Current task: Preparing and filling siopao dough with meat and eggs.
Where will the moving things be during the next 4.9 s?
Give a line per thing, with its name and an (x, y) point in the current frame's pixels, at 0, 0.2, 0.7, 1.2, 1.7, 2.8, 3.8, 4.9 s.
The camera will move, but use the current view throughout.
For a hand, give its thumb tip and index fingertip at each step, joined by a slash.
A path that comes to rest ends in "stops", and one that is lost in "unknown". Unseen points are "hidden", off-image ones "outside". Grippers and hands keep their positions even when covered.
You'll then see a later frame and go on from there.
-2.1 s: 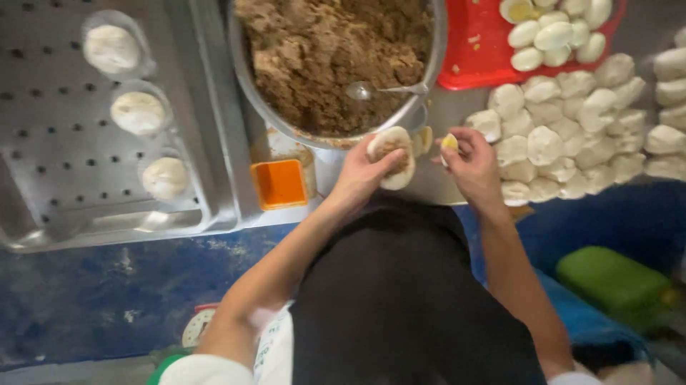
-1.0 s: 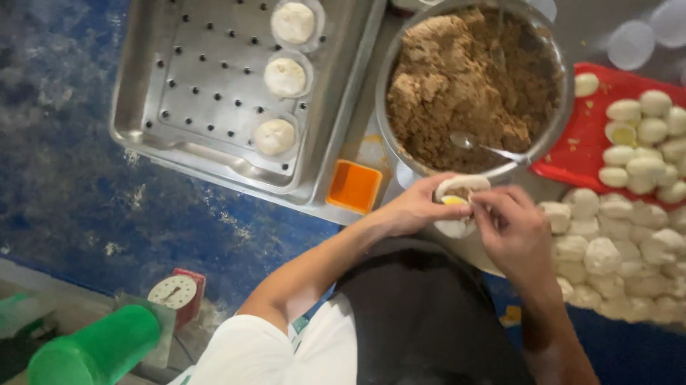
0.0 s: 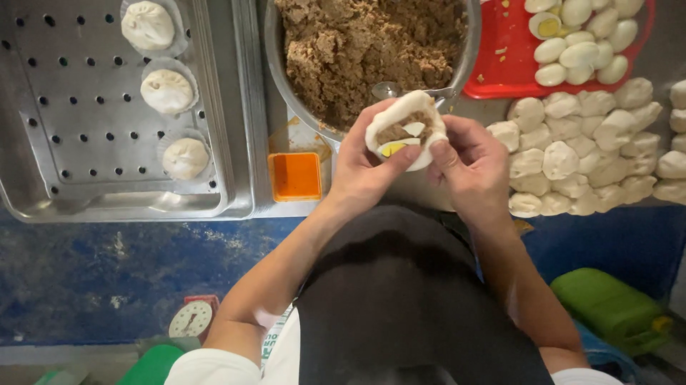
white siopao dough bun: (405, 130) (403, 131) (415, 142) (406, 153) (401, 136) (406, 152) (400, 142) (382, 135)
left hand: (413, 149)/(398, 100) (413, 149)/(403, 105) (417, 151)/(416, 112) (404, 161)/(415, 127) (396, 139)/(395, 103) (380, 149)/(406, 120) (355, 118)/(405, 116) (326, 125)/(380, 106)
right hand: (434, 143)/(437, 127) (433, 143)/(446, 127) (435, 149)/(446, 128) (420, 162)/(424, 146) (416, 156)/(424, 135) (421, 158)/(424, 143) (419, 148)/(427, 133) (386, 170)/(392, 113)

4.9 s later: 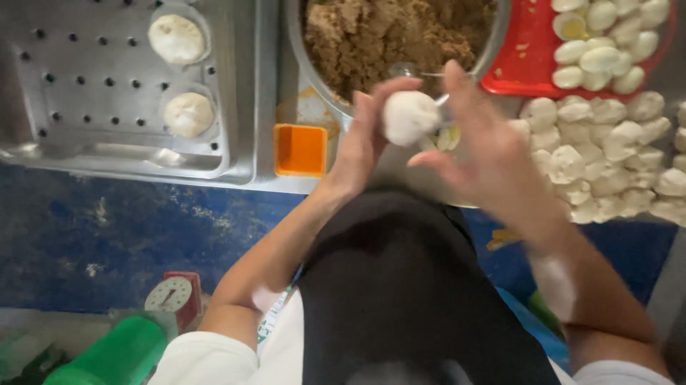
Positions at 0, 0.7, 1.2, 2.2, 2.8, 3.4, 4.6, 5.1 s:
white siopao dough bun: (411, 118) (419, 170) (372, 146) (389, 170) stops
white siopao dough bun: (519, 130) (519, 130) (519, 130) (506, 131) (443, 144) (390, 159) (310, 117) (342, 72)
metal spoon: (424, 74) (424, 74) (424, 74) (424, 74) (424, 74) (424, 74) (360, 105) (370, 92)
left hand: (354, 100)/(409, 89) (386, 170)/(371, 148) (339, 157)/(357, 167) (371, 126)/(400, 143) (416, 64)/(489, 40) (402, 112)/(416, 93) (310, 121)/(320, 117) (320, 77)/(338, 70)
right hand: (413, 153)/(430, 93) (413, 178)/(419, 151) (373, 161)/(367, 138) (505, 136)/(518, 126) (403, 98)/(466, 10) (431, 164)/(437, 143) (376, 110)/(370, 110) (397, 118)/(387, 99)

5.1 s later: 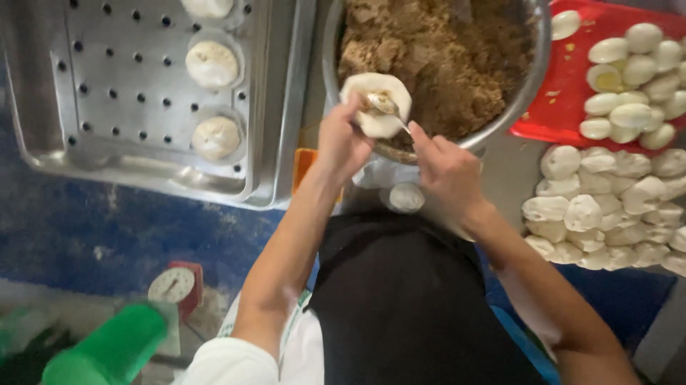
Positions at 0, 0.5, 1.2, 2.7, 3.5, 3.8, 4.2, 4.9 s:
white siopao dough bun: (376, 104) (321, 137) (395, 115) (406, 126) (392, 128) (396, 130) (441, 152) (451, 185)
metal spoon: (398, 118) (392, 135) (441, 111) (443, 140) (490, 125) stops
boiled egg wedge: (477, 168) (477, 168) (477, 168) (477, 168) (477, 168) (470, 161) (485, 169) (439, 178)
left hand: (350, 98)/(369, 92) (319, 126)/(322, 115) (399, 105)/(400, 93) (405, 116)/(403, 98) (383, 120)/(389, 101) (382, 123)/(388, 106) (426, 146)/(435, 124) (447, 181)/(457, 154)
right hand: (423, 149)/(415, 129) (404, 138)/(397, 135) (448, 158)/(449, 128) (460, 175)/(461, 148) (518, 141)/(511, 146) (464, 162)/(472, 158) (487, 175)/(496, 155) (464, 183)/(466, 168)

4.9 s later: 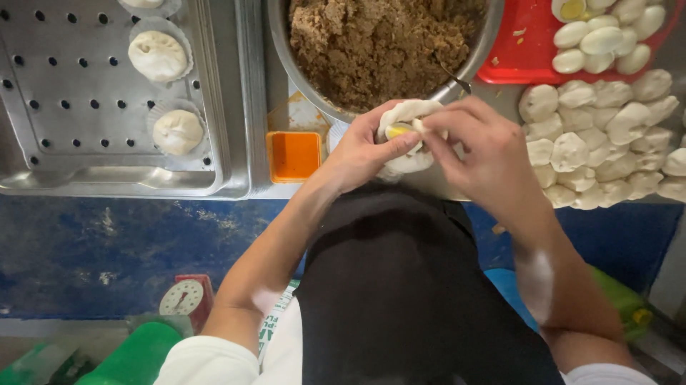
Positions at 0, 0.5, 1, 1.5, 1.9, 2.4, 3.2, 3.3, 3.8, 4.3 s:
white siopao dough bun: (409, 134) (415, 97) (432, 130) (423, 138) (423, 137) (416, 117) (403, 116) (404, 121) (412, 137) (405, 110)
boiled egg wedge: (400, 132) (403, 112) (412, 138) hidden hidden hidden hidden hidden hidden hidden
left hand: (416, 138)/(424, 110) (418, 116)/(407, 71) (427, 140)/(429, 97) (431, 140)/(445, 107) (420, 148)/(442, 114) (411, 120)/(414, 78) (388, 133)/(407, 79) (389, 126)/(407, 86) (388, 111)/(435, 104) (342, 67)/(416, 72)
right hand: (431, 136)/(430, 118) (442, 129)/(454, 121) (465, 136)/(477, 112) (449, 141)/(459, 125) (431, 146)/(437, 126) (425, 134)/(434, 116) (423, 136)/(424, 116) (423, 132)/(431, 112) (424, 145)/(433, 122) (433, 121)/(440, 106)

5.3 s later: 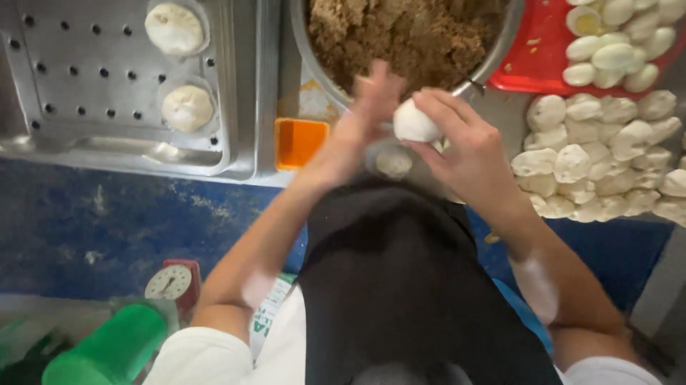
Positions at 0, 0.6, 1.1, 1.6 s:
white siopao dough bun: (392, 163) (405, 165) (396, 185) (386, 181)
white siopao dough bun: (417, 121) (443, 163) (399, 146) (442, 146)
white paper bun liner: (390, 159) (404, 156) (395, 183) (385, 176)
white paper bun liner: hidden (377, 138) (377, 138) (421, 141)
left hand: (345, 80)/(388, 66) (421, 199)/(406, 191) (393, 189)/(391, 182) (352, 120)/(379, 118)
right hand: (408, 147)/(421, 99) (433, 171)/(444, 147) (395, 157)/(392, 133) (436, 158)/(431, 137)

